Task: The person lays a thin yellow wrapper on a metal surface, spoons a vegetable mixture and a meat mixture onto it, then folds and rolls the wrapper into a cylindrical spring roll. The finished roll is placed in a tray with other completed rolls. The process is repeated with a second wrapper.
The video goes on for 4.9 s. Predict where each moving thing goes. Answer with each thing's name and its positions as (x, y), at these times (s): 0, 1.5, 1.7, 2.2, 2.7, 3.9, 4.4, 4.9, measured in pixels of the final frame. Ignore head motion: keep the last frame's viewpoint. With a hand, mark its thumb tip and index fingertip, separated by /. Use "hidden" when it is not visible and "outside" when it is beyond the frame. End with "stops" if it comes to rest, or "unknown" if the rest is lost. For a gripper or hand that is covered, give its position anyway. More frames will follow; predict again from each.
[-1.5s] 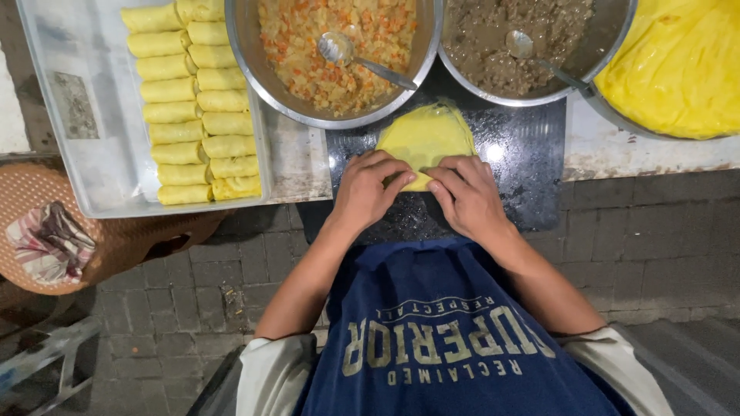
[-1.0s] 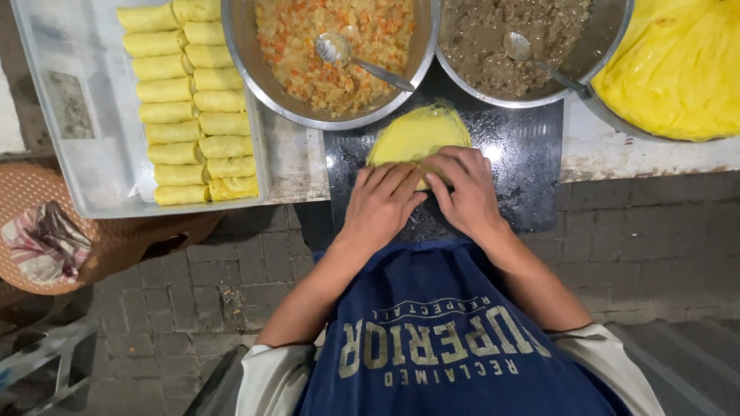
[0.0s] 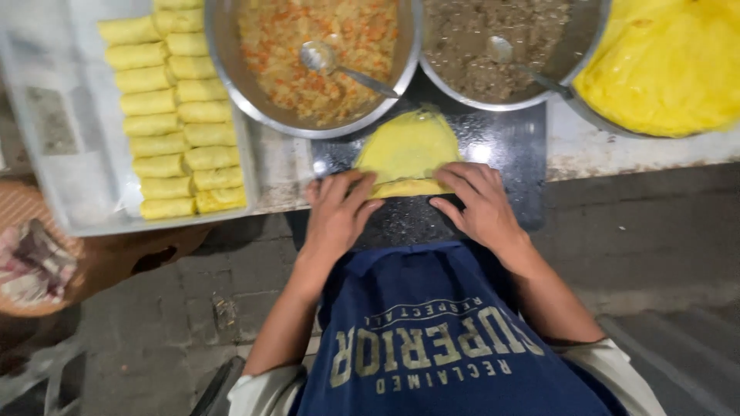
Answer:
thin yellow spring roll wrapper: (408, 159) (406, 153) (407, 152) (406, 153) (407, 156) (406, 138) stops
left hand: (385, 202)/(375, 178) (405, 198)/(411, 188) (405, 191)/(415, 176) (400, 171)/(383, 143) (399, 192)/(397, 170) (393, 139)/(394, 135) (401, 164)/(392, 116) (400, 149)/(393, 121)
right hand: (431, 198)/(434, 174) (417, 199)/(416, 184) (415, 195)/(411, 167) (435, 164)/(451, 133) (419, 186)/(423, 166) (414, 154)/(410, 136) (413, 149)/(414, 105) (410, 148)/(412, 105)

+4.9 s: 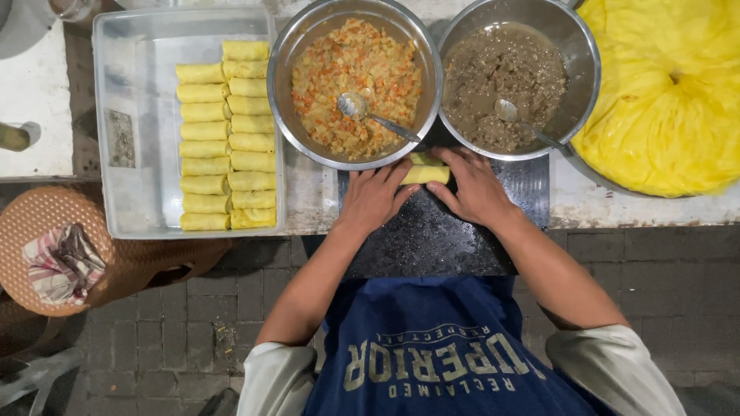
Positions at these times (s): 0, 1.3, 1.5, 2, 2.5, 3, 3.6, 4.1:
thin yellow spring roll wrapper: (425, 173) (427, 196) (424, 205) (419, 200) (424, 201) (320, 227) (189, 37) (193, 54)
left hand: (418, 186)/(414, 161) (415, 204)/(418, 190) (412, 213)/(412, 196) (419, 211)/(417, 188) (421, 210)/(421, 184) (334, 231)/(344, 218) (188, 45)/(187, 19) (192, 41)/(208, 41)
right hand: (427, 186)/(432, 149) (431, 207)/(431, 191) (432, 212)/(432, 198) (425, 214)/(427, 193) (429, 209)/(430, 176) (440, 235)/(441, 207) (448, 247)/(459, 221) (444, 241)/(453, 220)

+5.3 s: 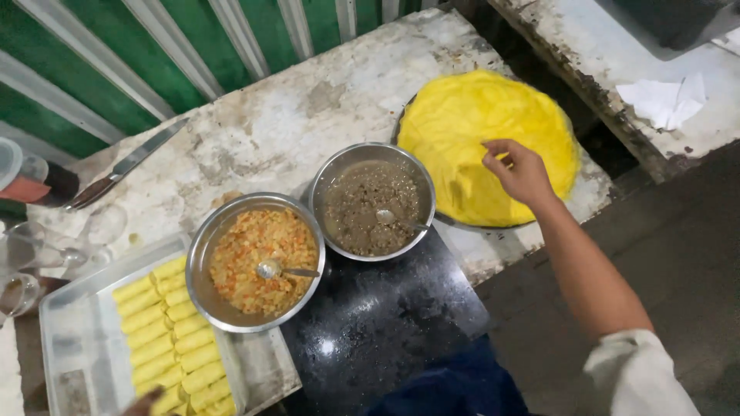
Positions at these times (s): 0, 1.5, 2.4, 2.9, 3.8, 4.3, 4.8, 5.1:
thin yellow spring roll wrapper: hidden (471, 106) (454, 105) (475, 96) (389, 335) (374, 336) (368, 331) (365, 334)
left hand: (162, 378)/(159, 366) (358, 356)/(338, 347) (359, 361)/(341, 347) (356, 368)/(344, 351) (342, 357)/(340, 347) (325, 328)/(328, 321) (314, 321)/(317, 315) (313, 326)/(314, 317)
right hand: (486, 157)/(485, 148) (464, 80)/(460, 84) (448, 93)/(450, 89) (472, 68)/(471, 63) (410, 327)/(398, 306) (381, 310)/(373, 289) (368, 303)/(362, 279) (382, 317)/(371, 284)

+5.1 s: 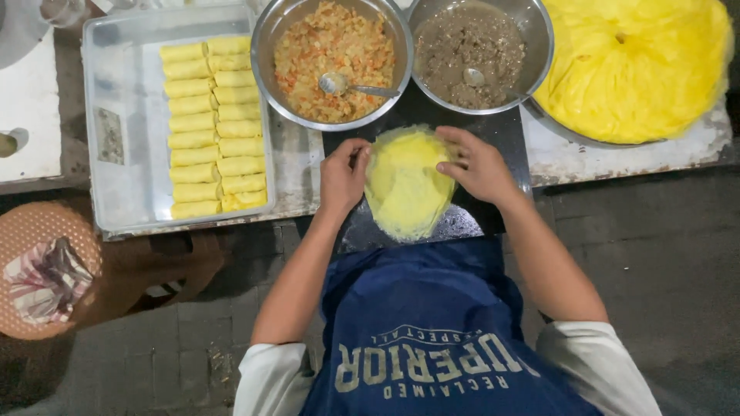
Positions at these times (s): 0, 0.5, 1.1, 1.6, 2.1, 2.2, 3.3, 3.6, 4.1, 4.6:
metal spoon: (355, 88) (355, 88) (355, 88) (349, 80) (327, 79) (327, 79) (339, 99) (384, 130) (435, 193) (437, 194)
portion of orange vegetable filling: hidden hidden hidden hidden hidden hidden (310, 100) (352, 129) (410, 191) (411, 191)
left hand: (366, 149)/(367, 144) (382, 222)/(383, 209) (386, 217)/(376, 202) (352, 166)/(316, 135) (354, 153)/(307, 122) (352, 154)/(307, 122) (330, 153)/(308, 123) (329, 170)/(310, 145) (417, 208)/(421, 192) (419, 205)/(418, 191)
right hand: (439, 167)/(441, 129) (448, 230)/(445, 220) (420, 137)/(417, 125) (379, 78)/(368, 92) (344, 88)/(337, 92) (340, 87)/(334, 93) (345, 97)/(343, 103) (399, 130)/(388, 127) (445, 199)/(442, 196) (449, 200)/(444, 198)

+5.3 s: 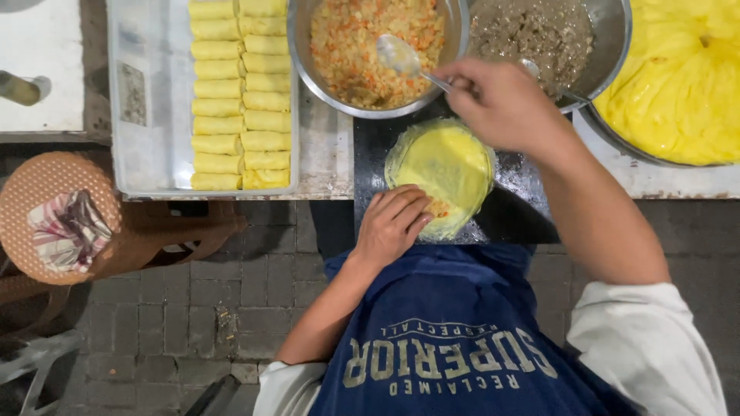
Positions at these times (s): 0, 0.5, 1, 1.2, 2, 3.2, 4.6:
metal spoon: (425, 74) (391, 68) (398, 73) stops
portion of orange vegetable filling: (434, 208) (437, 207) (438, 209) (442, 212) (445, 209) stops
left hand: (432, 214)/(430, 200) (426, 209)/(433, 197) (440, 218)/(439, 201) (438, 216)/(439, 204) (440, 222)/(445, 194) (438, 212)/(440, 199) (445, 209)/(449, 202)
right hand: (457, 91)/(434, 74) (395, 74)/(417, 80) (448, 211)/(446, 189) (444, 224)/(441, 200) (454, 218)/(453, 207) (538, 251)/(561, 234) (462, 213)/(462, 192)

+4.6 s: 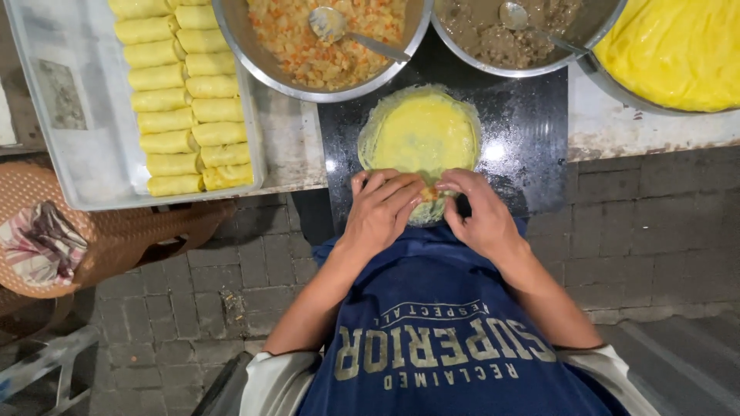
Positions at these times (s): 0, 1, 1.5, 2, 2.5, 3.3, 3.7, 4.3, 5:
metal spoon: (543, 36) (543, 36) (543, 36) outside (533, 22) (525, 5) (523, 8) outside (489, 153)
portion of orange vegetable filling: (429, 193) (421, 195) (412, 199) (405, 197) (409, 197) (409, 197) (412, 198) (412, 200) (405, 197)
left hand: (423, 195)/(427, 187) (413, 207)/(414, 185) (404, 206)/(402, 191) (385, 199)/(391, 190) (389, 207)/(397, 192) (391, 203)/(395, 194) (391, 202)/(397, 193) (393, 203)/(398, 197) (371, 192)/(374, 178)
right hand: (444, 194)/(442, 172) (427, 206)/(429, 172) (512, 29)/outside outside (546, 24)/(544, 31) (547, 2)/(539, 5) outside/(544, 13) outside (501, 158)/(483, 152)

